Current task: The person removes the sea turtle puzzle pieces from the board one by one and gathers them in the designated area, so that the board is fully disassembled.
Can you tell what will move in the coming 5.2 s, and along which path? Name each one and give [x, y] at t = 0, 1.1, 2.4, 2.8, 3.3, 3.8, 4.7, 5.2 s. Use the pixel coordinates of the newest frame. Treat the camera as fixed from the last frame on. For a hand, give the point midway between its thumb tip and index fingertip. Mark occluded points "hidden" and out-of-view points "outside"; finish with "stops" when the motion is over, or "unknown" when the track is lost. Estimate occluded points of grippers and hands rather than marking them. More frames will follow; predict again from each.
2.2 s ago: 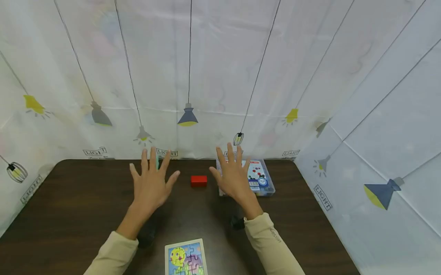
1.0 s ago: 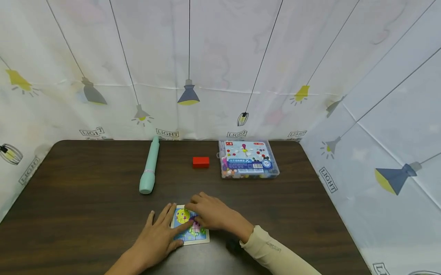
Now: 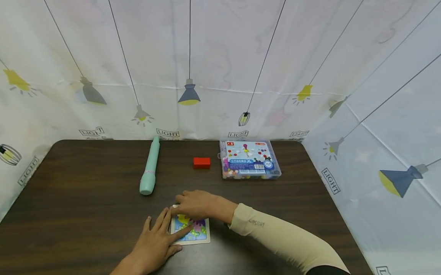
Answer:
blue and yellow corner puzzle piece: [180, 216] hidden [215, 197] [216, 198] hidden hidden [217, 198] [217, 198]
yellow and blue edge puzzle piece with turtle face: [188, 213] [188, 213] [188, 213] [188, 213] [188, 213] [187, 211] [224, 197] [227, 199]
right hand: [186, 214] [184, 214] [222, 193] [223, 193] [195, 208] [194, 211] [227, 195] [234, 194]

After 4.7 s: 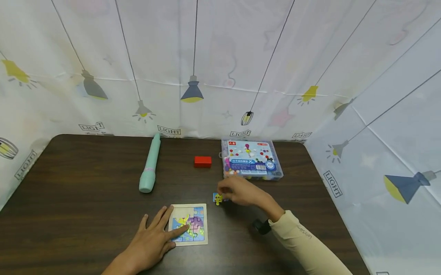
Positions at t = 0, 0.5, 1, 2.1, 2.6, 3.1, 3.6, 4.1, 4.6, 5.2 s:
blue corner puzzle piece with purple tab: [198, 212] [198, 212] [198, 212] [198, 213] [211, 201] [245, 197] stops
right hand: [228, 195] [235, 194] [234, 193] [203, 210] [220, 196] [251, 193] [252, 193] [242, 192] [193, 216] [188, 217]

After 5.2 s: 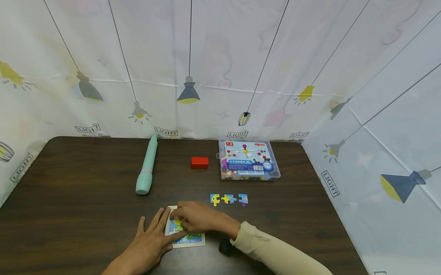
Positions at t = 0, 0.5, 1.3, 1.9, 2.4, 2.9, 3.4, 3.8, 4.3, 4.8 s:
blue edge puzzle piece with yellow flipper: [174, 225] [173, 225] [213, 214] [212, 215] hidden hidden hidden [215, 214] stops
yellow, green and purple center puzzle piece: [186, 224] [186, 224] [186, 224] [186, 224] [184, 224] [185, 224] [187, 222] [226, 212] [230, 214] [229, 214]
right hand: [185, 219] [183, 221] [222, 210] [215, 208] [193, 222] [194, 220] [196, 217] [232, 205] stops

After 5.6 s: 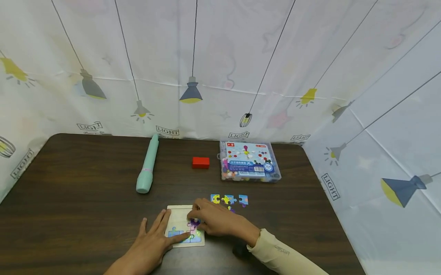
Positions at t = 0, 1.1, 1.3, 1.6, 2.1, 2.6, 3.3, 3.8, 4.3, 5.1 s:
purple turtle shell edge puzzle piece: [195, 224] [242, 214] stops
blue corner puzzle piece with green tab: [174, 234] [174, 234] [174, 234] [174, 234] [174, 234] [173, 233] [176, 231] [214, 229] [215, 232] hidden
right hand: [201, 221] [250, 210] [249, 211] [247, 210] [215, 213] [185, 225] [186, 221] [222, 220] [222, 222] [193, 232]

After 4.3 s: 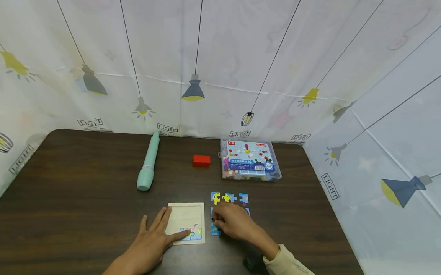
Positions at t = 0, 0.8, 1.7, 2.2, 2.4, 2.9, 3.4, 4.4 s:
blue and green edge puzzle piece: [185, 238] [187, 238] [185, 235] [185, 236] [184, 236] [186, 236] [230, 228] [229, 230]
right hand: [222, 220] [194, 229] [193, 229] [194, 230] [192, 231] [197, 231] [238, 223] [229, 222]

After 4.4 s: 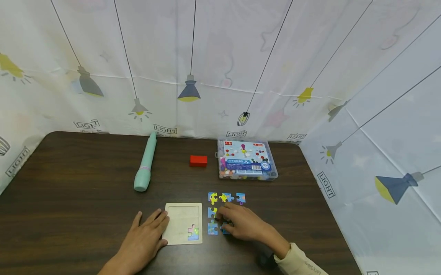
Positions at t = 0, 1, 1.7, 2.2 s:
blue, pink and green corner puzzle piece: [194, 234] [194, 234] [244, 224] [244, 228]
right hand: [226, 221] [201, 228] [250, 218] [249, 220]

